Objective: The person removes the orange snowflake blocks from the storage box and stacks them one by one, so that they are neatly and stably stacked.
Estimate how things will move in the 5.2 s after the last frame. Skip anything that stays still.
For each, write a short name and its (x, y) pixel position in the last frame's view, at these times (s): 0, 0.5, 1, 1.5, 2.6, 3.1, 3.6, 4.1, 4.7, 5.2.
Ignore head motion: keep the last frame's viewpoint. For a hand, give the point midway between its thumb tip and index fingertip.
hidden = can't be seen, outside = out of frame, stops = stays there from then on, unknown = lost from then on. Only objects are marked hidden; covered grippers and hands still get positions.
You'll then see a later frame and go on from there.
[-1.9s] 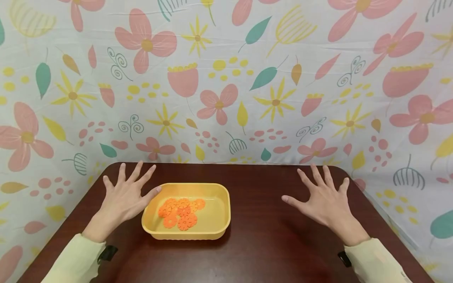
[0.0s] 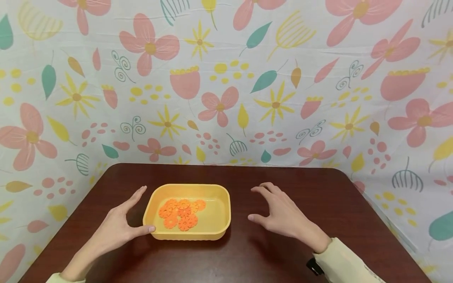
right hand: (257, 203) (233, 202) (209, 205) (197, 213) (193, 224) (194, 225) (192, 226) (194, 220) (195, 215) (196, 215)

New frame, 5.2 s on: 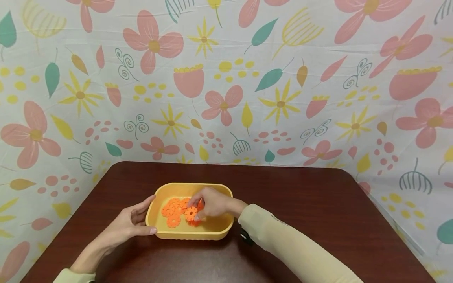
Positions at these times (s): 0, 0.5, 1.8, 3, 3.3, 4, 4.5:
orange snowflake block: (191, 213) (195, 210) (251, 187) (265, 203) stops
right hand: (199, 215) (203, 210) (259, 188) (274, 203) stops

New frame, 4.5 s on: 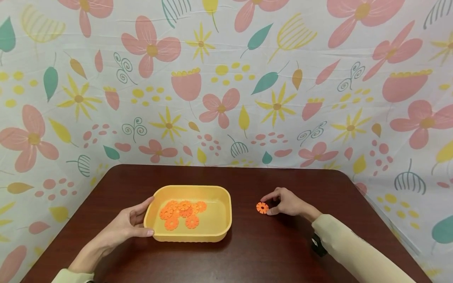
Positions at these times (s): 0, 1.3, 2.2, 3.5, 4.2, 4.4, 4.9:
right hand: (271, 207) (270, 205) (239, 196) (202, 214) (201, 221) stops

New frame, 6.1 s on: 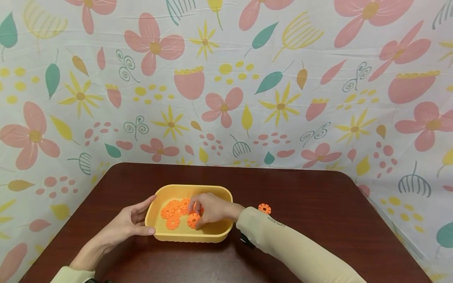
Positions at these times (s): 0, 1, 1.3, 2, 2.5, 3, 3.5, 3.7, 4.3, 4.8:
orange snowflake block: (194, 221) (194, 222) (194, 220) (199, 212) (213, 204) (225, 201) (243, 198) (250, 199) (264, 202) (269, 205)
right hand: (201, 222) (200, 223) (200, 222) (205, 213) (218, 206) (232, 202) (250, 200) (257, 200) (270, 203) (277, 205)

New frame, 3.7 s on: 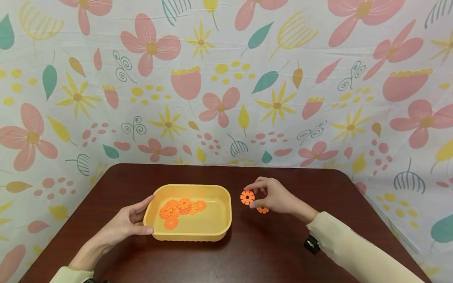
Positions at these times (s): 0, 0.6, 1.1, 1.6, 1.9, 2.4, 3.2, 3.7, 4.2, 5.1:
orange snowflake block: (248, 197) (261, 201) (266, 204) (265, 206) (265, 206) stops
right hand: (254, 199) (268, 202) (274, 203) (272, 206) stops

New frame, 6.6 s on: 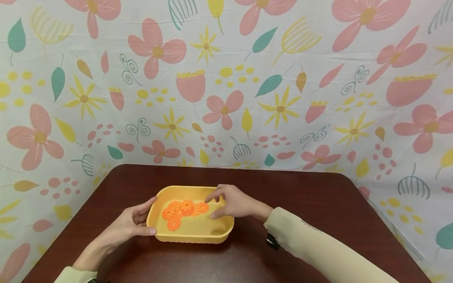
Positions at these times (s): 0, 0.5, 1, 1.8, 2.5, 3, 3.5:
orange snowflake block: (173, 224) (173, 224) (173, 224) (173, 224) (175, 225) (188, 222) (189, 224)
right hand: (214, 211) (195, 220) (186, 225) (182, 225) (183, 226) (197, 224) (199, 223)

